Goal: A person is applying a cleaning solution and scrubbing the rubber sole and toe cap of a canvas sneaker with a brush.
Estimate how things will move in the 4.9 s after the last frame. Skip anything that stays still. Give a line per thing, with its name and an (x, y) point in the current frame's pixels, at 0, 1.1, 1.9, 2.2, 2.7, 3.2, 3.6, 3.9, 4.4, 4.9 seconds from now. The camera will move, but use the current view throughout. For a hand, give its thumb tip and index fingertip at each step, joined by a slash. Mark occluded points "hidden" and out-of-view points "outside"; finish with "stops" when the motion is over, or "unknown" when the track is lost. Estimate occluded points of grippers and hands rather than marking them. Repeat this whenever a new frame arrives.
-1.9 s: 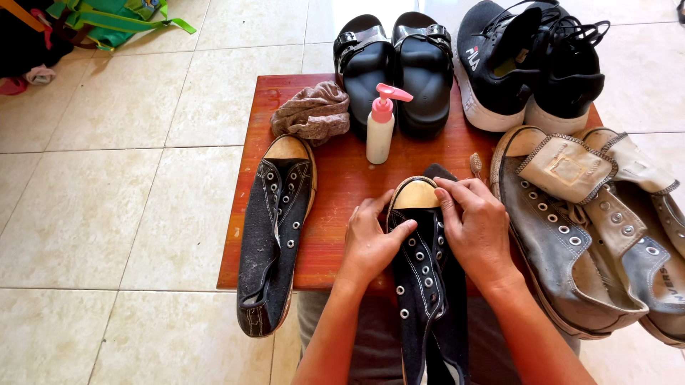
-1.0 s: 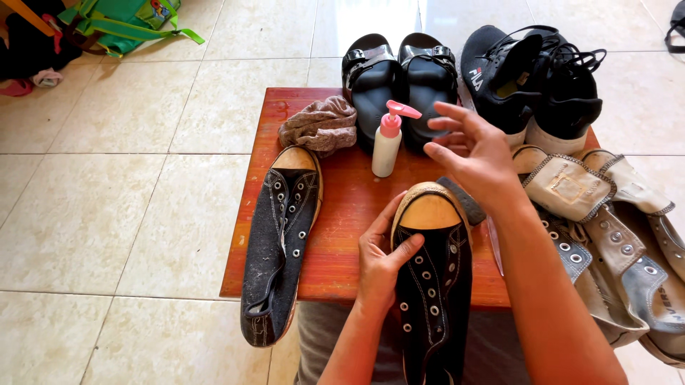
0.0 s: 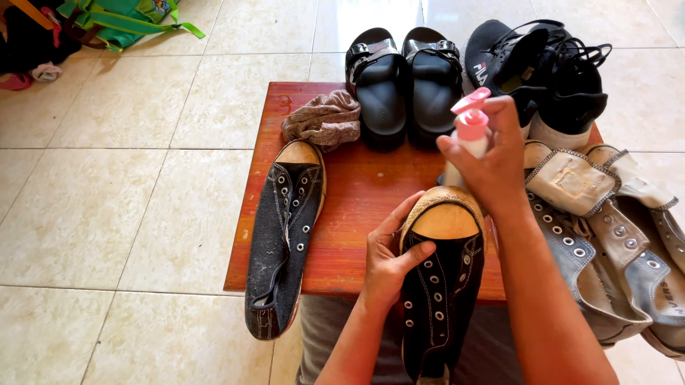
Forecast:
black canvas sneaker: (440, 286) (445, 288) (444, 289) (443, 289) (447, 294) (447, 296) stops
white bottle with pink pump: (467, 148) (515, 223) (513, 226) (513, 228) (530, 248) (526, 250) (548, 231) (479, 155) (414, 147) (401, 152)
left hand: (438, 243)/(418, 192) (439, 255)/(426, 202) (437, 255)/(425, 203) (436, 257)/(425, 203) (441, 272)/(435, 213) (442, 275)/(436, 219) stops
right hand: (440, 140)/(468, 113) (497, 229)/(493, 184) (499, 229)/(489, 188) (501, 230)/(487, 195) (511, 246)/(505, 209) (510, 254)/(496, 222) (511, 234)/(526, 192) (474, 153)/(512, 84) (408, 149)/(419, 90) (390, 157)/(395, 101)

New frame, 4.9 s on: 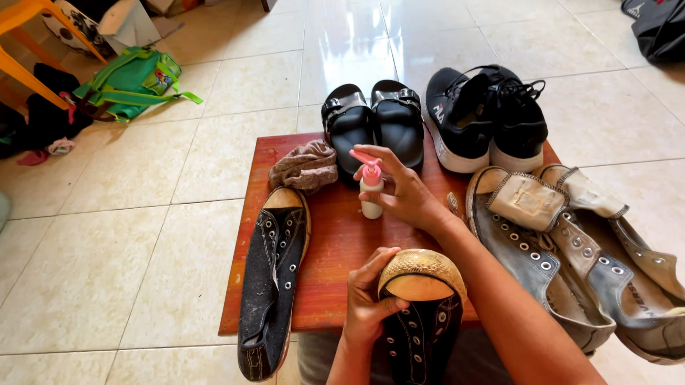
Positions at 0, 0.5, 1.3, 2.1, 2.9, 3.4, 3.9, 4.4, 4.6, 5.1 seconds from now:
black canvas sneaker: (422, 324) (421, 327) (422, 315) (418, 289) (421, 318) (424, 314) (430, 316) (429, 321) (426, 322) (423, 322)
clear-handled toothbrush: (454, 206) (454, 206) (463, 232) (462, 232) (524, 253) (497, 243) (474, 256) (478, 260) (448, 258) (446, 251)
left hand: (407, 303)/(402, 250) (405, 308)/(401, 255) (404, 312)/(397, 255) (402, 312)/(399, 250) (408, 298)/(396, 246) (408, 288)/(397, 240) (420, 300)/(407, 254) (440, 300)/(417, 258) (437, 295)/(419, 262) (430, 294)/(406, 258)
right hand: (359, 198)/(356, 150) (438, 187)/(434, 161) (461, 260)/(470, 259) (463, 252)/(464, 252) (521, 280)/(510, 240) (510, 269)/(491, 239) (478, 278)/(464, 253) (493, 270)/(473, 250) (467, 270)/(448, 252) (473, 255)/(446, 243)

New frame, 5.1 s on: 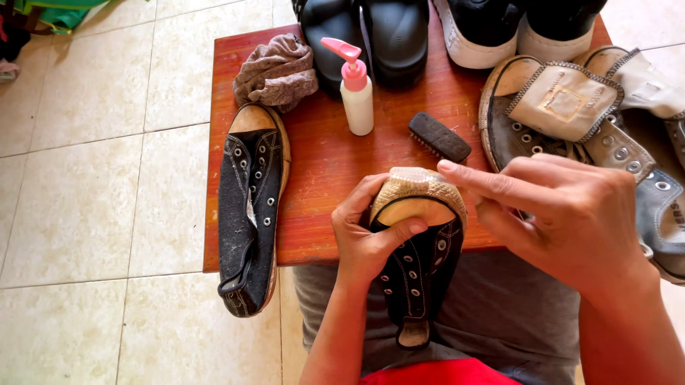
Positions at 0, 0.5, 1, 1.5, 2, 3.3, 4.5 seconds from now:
black canvas sneaker: (417, 255) (416, 256) (409, 257) stops
clear-handled toothbrush: (447, 179) (454, 178) (455, 157) (466, 152) (464, 156) (471, 178) (494, 183)
right hand: (484, 176)/(449, 163) (473, 176)/(440, 167) (484, 167)/(445, 163) (457, 131)/(503, 173) (465, 126)/(511, 171) (465, 154)/(490, 176) (497, 166)/(511, 197)

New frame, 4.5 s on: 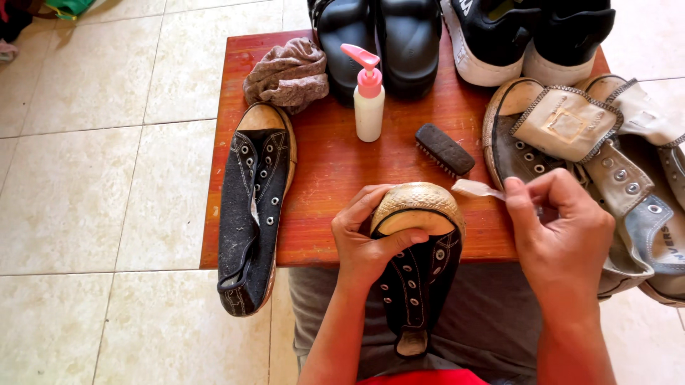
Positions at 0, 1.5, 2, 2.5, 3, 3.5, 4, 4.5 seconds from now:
black canvas sneaker: (416, 265) (425, 252) (423, 243) (417, 221) (424, 221) (418, 224) stops
clear-handled toothbrush: (505, 197) (487, 186) (458, 160) (502, 112) (471, 121) (444, 118) (447, 126) (452, 126)
left hand: (427, 235)/(403, 192) (423, 210)/(397, 167) (407, 201)/(392, 176) (406, 173)/(384, 143) (419, 178)/(398, 141) (415, 176)/(392, 140) (416, 181)/(393, 142) (419, 183)/(398, 144)
right hand: (509, 180)/(521, 211) (498, 185)/(499, 203) (475, 166)/(468, 164) (528, 123)/(512, 114) (496, 125)/(474, 111) (471, 124)/(450, 108) (478, 135)/(454, 114) (474, 131)/(452, 115)

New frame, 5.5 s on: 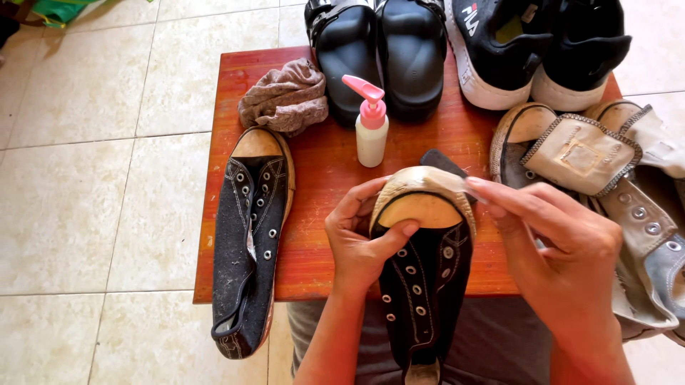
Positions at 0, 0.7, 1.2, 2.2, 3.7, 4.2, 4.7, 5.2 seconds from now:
clear-handled toothbrush: (475, 192) (512, 221) (518, 220) (532, 189) (472, 151) (478, 167) (476, 157) (479, 171)
left hand: (417, 224)/(391, 185) (417, 222)/(392, 183) (417, 224)/(392, 185) (428, 231)/(406, 186) (428, 237)/(407, 192) stops
right hand: (495, 198)/(474, 181) (519, 225)/(508, 208) (525, 224)/(516, 206) (566, 179)/(547, 183) (492, 134)/(518, 165) (501, 131)/(533, 169) (493, 144)/(524, 181) (502, 143)/(535, 179)

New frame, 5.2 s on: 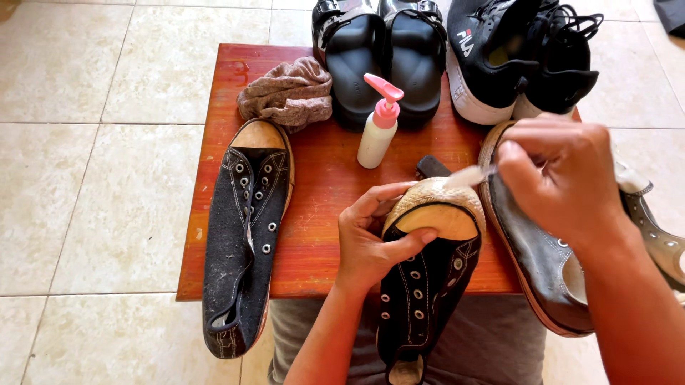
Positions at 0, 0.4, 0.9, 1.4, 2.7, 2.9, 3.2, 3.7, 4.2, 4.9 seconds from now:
clear-handled toothbrush: (493, 170) (492, 174) (495, 180) (519, 177) (510, 206) (472, 200) (501, 210) (502, 205) (492, 208) (480, 229)
left hand: (434, 231)/(417, 188) (433, 233)/(416, 190) (429, 228)/(408, 185) (431, 229)/(411, 186) (427, 225)/(405, 186) (421, 221)/(399, 183) (427, 221)/(406, 183) (424, 222)/(403, 184) (422, 221)/(400, 184) (411, 225)/(388, 184)
right hand: (516, 146)/(546, 179) (520, 153)/(530, 199) (511, 171)/(538, 203) (533, 165)/(532, 206) (521, 199)/(521, 212) (494, 215)/(493, 193) (520, 224)/(511, 207) (517, 222)/(520, 211) (507, 224)/(511, 214) (477, 237)/(467, 223)

